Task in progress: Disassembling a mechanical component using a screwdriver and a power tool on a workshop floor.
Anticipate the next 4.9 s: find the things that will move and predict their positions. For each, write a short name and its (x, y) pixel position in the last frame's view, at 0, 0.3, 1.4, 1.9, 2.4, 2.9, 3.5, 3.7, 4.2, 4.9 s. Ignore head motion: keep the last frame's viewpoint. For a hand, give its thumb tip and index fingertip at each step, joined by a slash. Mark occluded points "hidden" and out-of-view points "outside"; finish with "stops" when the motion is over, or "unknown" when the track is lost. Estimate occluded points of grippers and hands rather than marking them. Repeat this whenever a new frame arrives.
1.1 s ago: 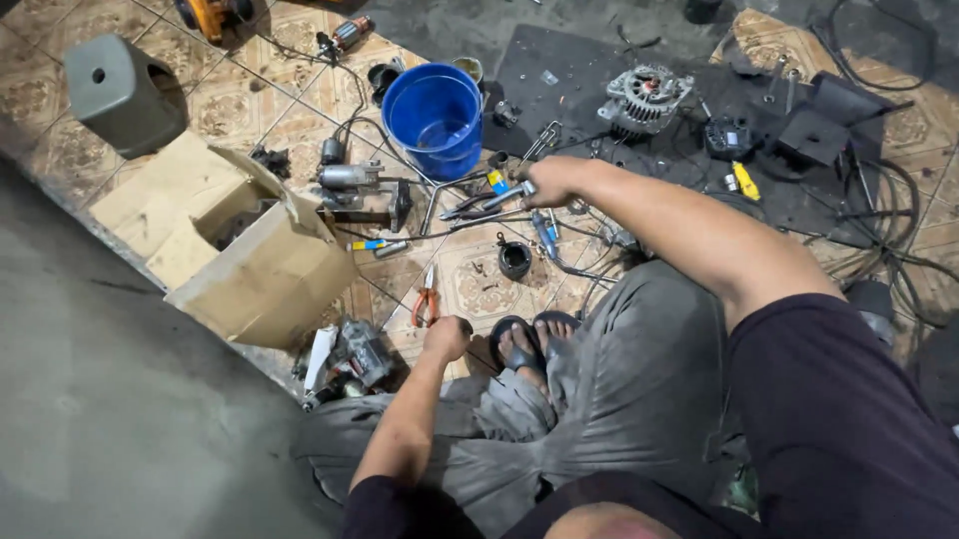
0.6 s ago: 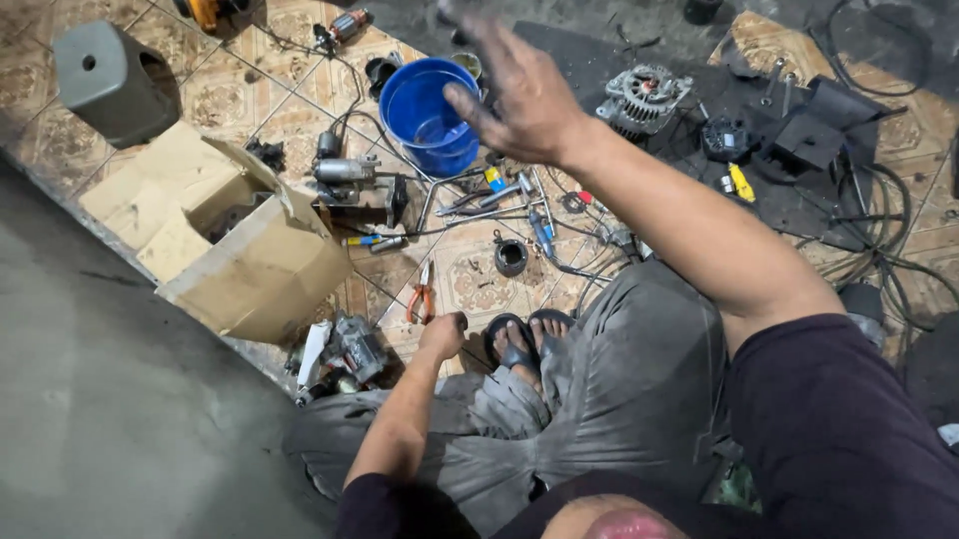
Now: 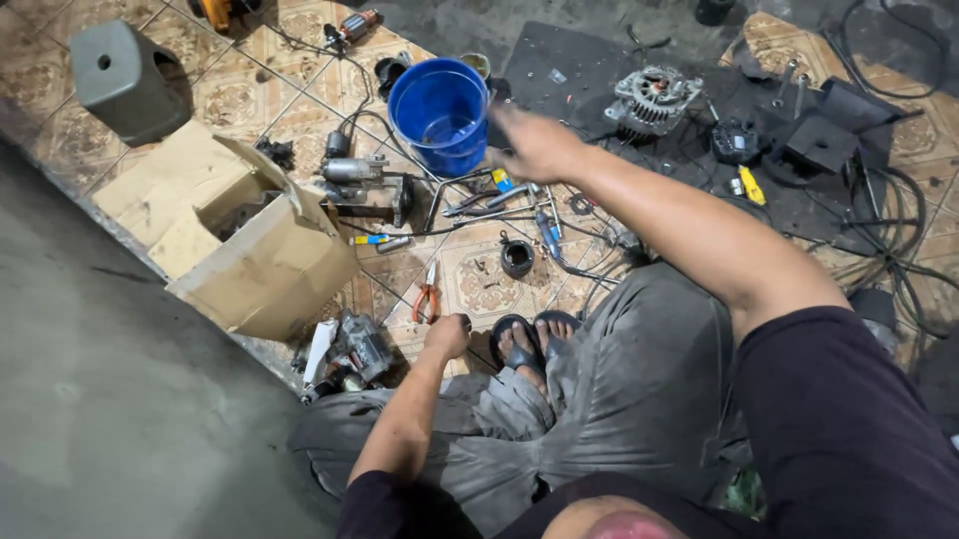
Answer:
right hand: (494, 166)/(491, 118) (532, 223)/(533, 206) (501, 289)/(479, 275) (664, 534)/(583, 519) (511, 376)/(514, 344) (506, 378)/(501, 343) stops

